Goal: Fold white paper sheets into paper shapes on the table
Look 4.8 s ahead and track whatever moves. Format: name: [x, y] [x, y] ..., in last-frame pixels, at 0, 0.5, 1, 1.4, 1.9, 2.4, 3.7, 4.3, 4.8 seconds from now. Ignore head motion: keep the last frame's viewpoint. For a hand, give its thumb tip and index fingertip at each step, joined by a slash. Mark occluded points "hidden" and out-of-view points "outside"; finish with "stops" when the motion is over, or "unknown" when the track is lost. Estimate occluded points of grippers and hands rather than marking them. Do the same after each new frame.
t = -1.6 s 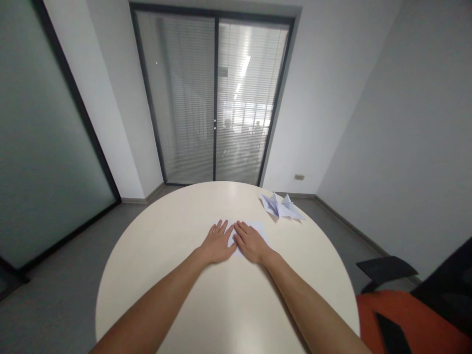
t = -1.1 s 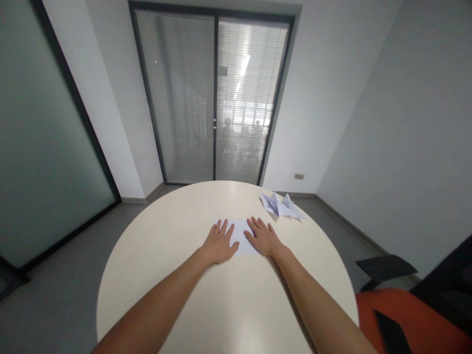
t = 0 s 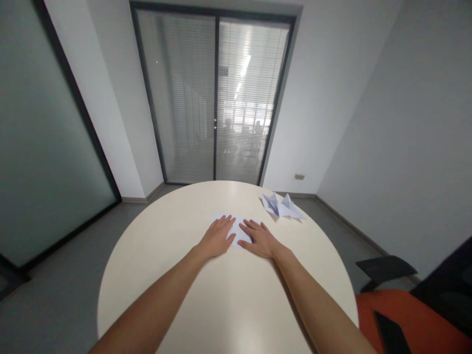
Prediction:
white paper sheet: [236, 231] [236, 232] [234, 225] [236, 221] [236, 218] [238, 238] [246, 246] [236, 232] [232, 230]
left hand: [232, 233]/[234, 221] [238, 247]/[238, 231] [234, 238]/[234, 230] [222, 228]/[225, 228] [220, 215]/[218, 219] [220, 218]/[223, 210] [234, 246]/[237, 233] [229, 234]/[224, 222] [225, 231]/[218, 219]
right hand: [239, 243]/[240, 224] [249, 233]/[248, 223] [248, 238]/[242, 229] [253, 228]/[251, 227] [258, 218]/[255, 219] [256, 220]/[256, 214] [245, 232]/[241, 223] [247, 232]/[242, 224] [239, 246]/[236, 228]

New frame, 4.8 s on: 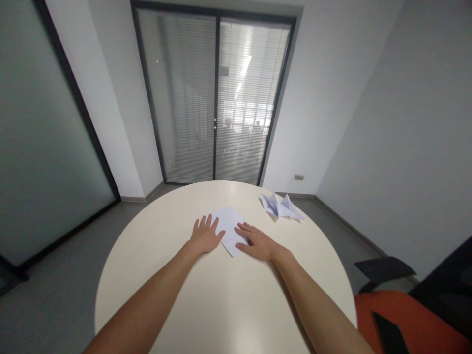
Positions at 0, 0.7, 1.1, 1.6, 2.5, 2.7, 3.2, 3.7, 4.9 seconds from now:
left hand: [224, 231]/[217, 219] [224, 233]/[226, 225] [224, 233]/[228, 234] [228, 238]/[227, 238] [227, 233]/[227, 234] [227, 232]/[226, 233] [226, 229]/[225, 232] [229, 233]/[234, 233] [236, 242]/[237, 239]
right hand: [238, 246]/[235, 228] [242, 242]/[237, 230] [238, 255]/[236, 234] [239, 249]/[236, 237] [244, 229]/[249, 240] [246, 227]/[250, 236] [246, 225]/[250, 232] [249, 228]/[251, 229] [240, 236]/[232, 226]

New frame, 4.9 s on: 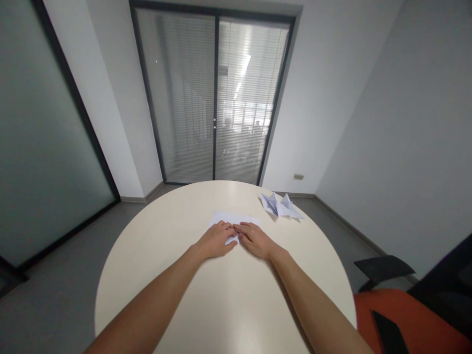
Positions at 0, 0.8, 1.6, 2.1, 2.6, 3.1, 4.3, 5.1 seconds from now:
white paper sheet: [235, 224] [235, 228] [232, 234] [232, 233] [232, 232] [232, 227] [234, 225] [234, 224]
left hand: [237, 242]/[237, 239] [235, 242]/[235, 238] [233, 241]/[239, 236] [239, 259]/[240, 236] [237, 251]/[240, 235] [236, 261]/[241, 239] [233, 233]/[231, 240] [228, 228]/[231, 223]
right hand: [241, 236]/[232, 226] [245, 232]/[239, 228] [244, 236]/[238, 230] [247, 233]/[240, 229] [247, 236]/[240, 234] [248, 234]/[241, 231] [246, 241]/[246, 239] [247, 235]/[245, 235]

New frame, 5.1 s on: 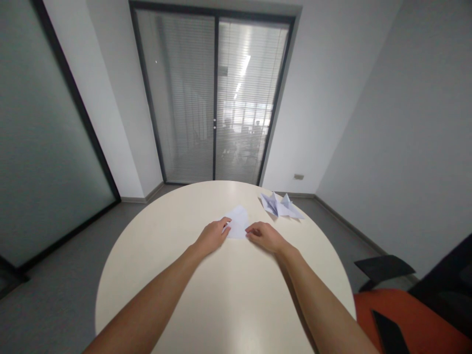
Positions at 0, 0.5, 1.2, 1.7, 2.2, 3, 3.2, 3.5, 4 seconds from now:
white paper sheet: [235, 224] [236, 225] [236, 226] [235, 228] [235, 229] [237, 234] [239, 240] stops
left hand: [229, 228]/[232, 223] [225, 231]/[229, 223] [227, 234]/[233, 229] [230, 235]/[238, 229] [241, 241]/[240, 230] [229, 240]/[238, 237] [232, 238]/[237, 237] [233, 241]/[238, 234] [231, 237]/[240, 238]
right hand: [248, 235]/[246, 234] [249, 235]/[243, 233] [247, 243]/[241, 241] [244, 244]/[239, 237] [244, 243]/[239, 226] [244, 244]/[237, 234] [245, 242]/[240, 238] [245, 242]/[241, 239] [245, 244]/[239, 232]

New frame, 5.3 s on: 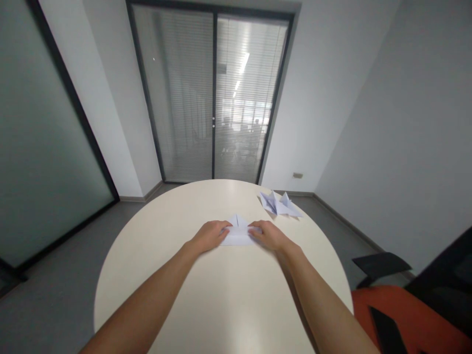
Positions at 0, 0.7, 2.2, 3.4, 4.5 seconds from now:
left hand: [228, 230]/[232, 228] [230, 233]/[237, 234] [236, 240]/[233, 236] [237, 241]/[234, 236] [227, 240]/[232, 237]
right hand: [251, 232]/[247, 231] [253, 232]/[243, 229] [244, 239]/[237, 232] [246, 242]/[239, 234] [247, 231]/[245, 230]

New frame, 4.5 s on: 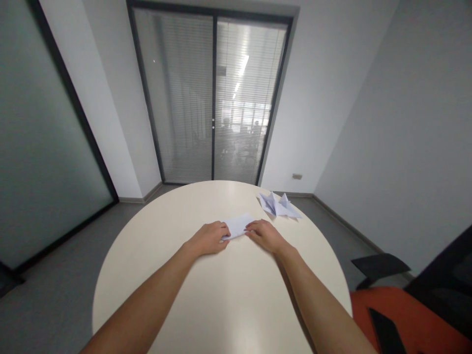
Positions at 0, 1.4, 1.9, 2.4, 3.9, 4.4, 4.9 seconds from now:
white paper sheet: [237, 227] [237, 216] [237, 226] [238, 233] [232, 227] [228, 225] [228, 226]
left hand: [227, 241]/[231, 238] [216, 217]/[215, 212] [216, 223]/[214, 214] [220, 233]/[231, 227] [230, 236]/[231, 230] [231, 235]/[226, 226] [231, 236]/[225, 222]
right hand: [247, 233]/[244, 232] [255, 220]/[255, 215] [256, 220]/[260, 209] [255, 227]/[256, 216] [240, 237]/[235, 233] [239, 246]/[234, 236] [239, 243]/[235, 238]

